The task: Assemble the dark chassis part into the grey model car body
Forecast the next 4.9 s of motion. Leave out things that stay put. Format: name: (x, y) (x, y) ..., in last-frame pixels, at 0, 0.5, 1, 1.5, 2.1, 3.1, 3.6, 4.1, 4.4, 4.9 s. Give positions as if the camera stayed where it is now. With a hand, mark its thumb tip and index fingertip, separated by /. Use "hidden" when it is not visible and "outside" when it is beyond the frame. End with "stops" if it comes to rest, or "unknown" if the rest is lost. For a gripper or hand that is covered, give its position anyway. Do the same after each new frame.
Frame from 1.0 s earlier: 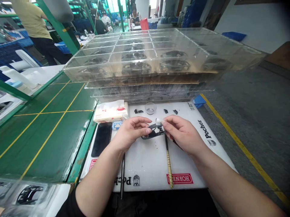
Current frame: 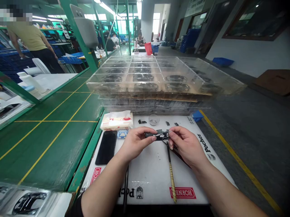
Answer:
grey model car body with dark chassis part: (157, 135) (157, 134) (156, 136) (156, 137) (158, 138) (159, 136) (159, 137) (163, 138) (163, 140) (158, 136)
left hand: (158, 138)/(157, 134) (159, 138)/(156, 130) (160, 140)/(158, 133) (160, 141)/(159, 135) (157, 135)/(157, 130) (160, 144)/(158, 131) (160, 145)/(159, 133) (162, 144)/(166, 139) (162, 146)/(166, 140) (159, 141)/(158, 132)
right hand: (169, 131)/(168, 133) (169, 131)/(168, 134) (168, 133)/(167, 136) (168, 133)/(167, 136) (167, 134)/(166, 136) (171, 129)/(170, 134) (170, 130)/(170, 135) (166, 130)/(168, 144) (165, 131)/(168, 143) (169, 127)/(166, 135)

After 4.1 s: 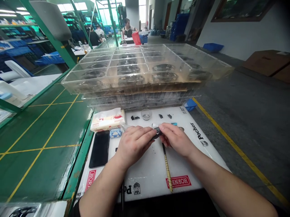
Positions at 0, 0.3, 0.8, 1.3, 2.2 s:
grey model car body with dark chassis part: (155, 133) (155, 134) (149, 131) (152, 125) (152, 55)
left hand: (154, 139)/(158, 133) (154, 141)/(158, 134) (151, 136)/(149, 127) (151, 138)/(143, 115) (143, 128)/(145, 122)
right hand: (157, 124)/(161, 137) (156, 125)/(161, 136) (159, 120)/(158, 128) (163, 119)/(163, 118) (152, 37)/(157, 40)

